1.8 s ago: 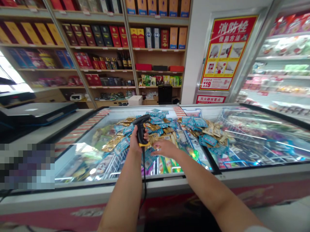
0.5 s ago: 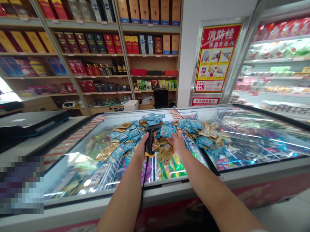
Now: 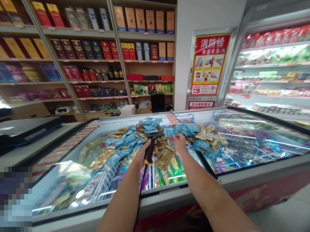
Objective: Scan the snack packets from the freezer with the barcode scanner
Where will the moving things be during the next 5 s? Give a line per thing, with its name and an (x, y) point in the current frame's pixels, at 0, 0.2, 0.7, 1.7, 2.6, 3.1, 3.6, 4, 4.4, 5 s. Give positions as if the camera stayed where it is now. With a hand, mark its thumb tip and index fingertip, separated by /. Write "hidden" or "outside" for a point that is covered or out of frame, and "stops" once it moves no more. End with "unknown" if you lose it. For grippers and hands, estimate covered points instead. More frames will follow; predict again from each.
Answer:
blue snack packet: (170, 132) (169, 132) (169, 131) (187, 123) (198, 121) hidden hidden hidden hidden hidden
gold snack packet: (164, 160) (164, 160) (164, 160) (164, 160) (164, 160) (164, 160) (164, 160) (164, 160) (161, 166) (167, 153)
right hand: (173, 134)/(176, 135) (172, 135)/(174, 136) (171, 135)/(173, 136) (187, 129)/(189, 130) (197, 127)/(200, 126) unknown

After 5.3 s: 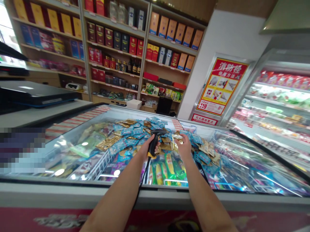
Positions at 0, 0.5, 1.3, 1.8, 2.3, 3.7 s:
gold snack packet: (175, 140) (179, 142) (175, 140) (172, 138) (175, 139) (209, 148)
right hand: (176, 140)/(180, 135) (175, 144)/(179, 139) (175, 145)/(177, 141) (173, 144)/(175, 142) (178, 142)/(180, 141) (210, 149)/(210, 145)

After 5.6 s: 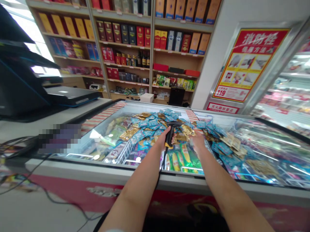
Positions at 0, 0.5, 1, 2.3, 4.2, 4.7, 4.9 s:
black and yellow barcode scanner: (170, 134) (171, 134) (171, 136) (170, 136) (150, 129) stops
gold snack packet: (188, 131) (192, 129) (192, 130) (190, 131) hidden (194, 128) (198, 127)
left hand: (170, 128)/(175, 132) (172, 127)/(176, 132) (171, 129)/(176, 134) (169, 128)/(175, 133) (150, 123)/(155, 127) (151, 126)/(155, 130) (152, 126)/(155, 129)

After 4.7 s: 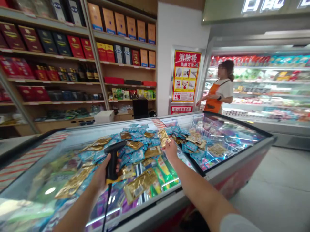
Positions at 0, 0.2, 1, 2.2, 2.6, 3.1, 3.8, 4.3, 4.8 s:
black and yellow barcode scanner: (113, 162) (114, 161) (112, 192) (157, 181) (159, 180) (164, 179) stops
gold snack packet: (164, 138) (168, 136) (169, 135) (175, 136) stops
gold snack packet: (140, 185) (140, 185) (140, 185) (178, 159) (178, 157) (180, 154) (180, 154) (204, 144) (222, 148)
left hand: (113, 156)/(120, 160) (114, 156)/(120, 158) (110, 183)/(119, 184) (155, 171)/(160, 175) (157, 169)/(162, 174) (164, 170)/(168, 173) (167, 171)/(170, 174) stops
right hand: (166, 142)/(166, 140) (169, 139)/(169, 137) (164, 139)/(165, 137) (181, 162)/(180, 159) (181, 163)/(178, 157) (185, 159)/(182, 153) (186, 157)/(183, 152) (208, 151)/(206, 145) (215, 151)/(212, 146)

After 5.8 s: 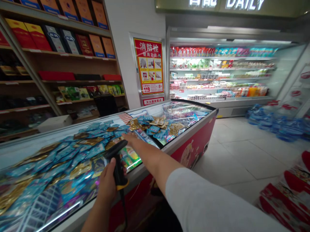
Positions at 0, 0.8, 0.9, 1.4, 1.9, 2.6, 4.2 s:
black and yellow barcode scanner: (118, 165) (121, 165) (123, 163) (132, 156) (135, 152) (137, 148) (137, 147)
gold snack packet: hidden (138, 138) (144, 136) (148, 135) (133, 141) (144, 134) (145, 133)
left hand: (116, 160)/(122, 161) (121, 158)/(125, 162) (124, 156)/(128, 160) (134, 150)/(136, 153) unknown
right hand: (115, 143)/(121, 136) (138, 142)/(140, 136) (147, 139)/(148, 135) (153, 136)/(153, 135) (135, 141)/(134, 139) (147, 136)/(147, 137) (150, 136)/(148, 135)

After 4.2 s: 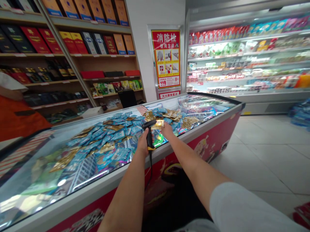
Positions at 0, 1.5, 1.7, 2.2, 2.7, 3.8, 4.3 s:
black and yellow barcode scanner: (149, 134) (138, 142) (122, 149) (65, 186) (50, 194) (59, 184) (60, 183)
gold snack packet: (158, 124) (173, 115) (172, 117) (172, 117) (172, 117) hidden hidden
blue snack packet: hidden hidden hidden (115, 158) (91, 153) (81, 154) (83, 152)
left hand: (148, 129)/(152, 132) (135, 135)/(141, 138) (117, 143)/(125, 145) (57, 177)/(69, 179) (39, 187)/(55, 188) (47, 177)/(64, 176) (48, 178)/(66, 175)
right hand: (162, 127)/(160, 125) (172, 123)/(170, 121) (144, 140)/(145, 139) (116, 164)/(118, 151) (96, 157)/(99, 149) (88, 155)/(88, 153) (89, 154)/(90, 151)

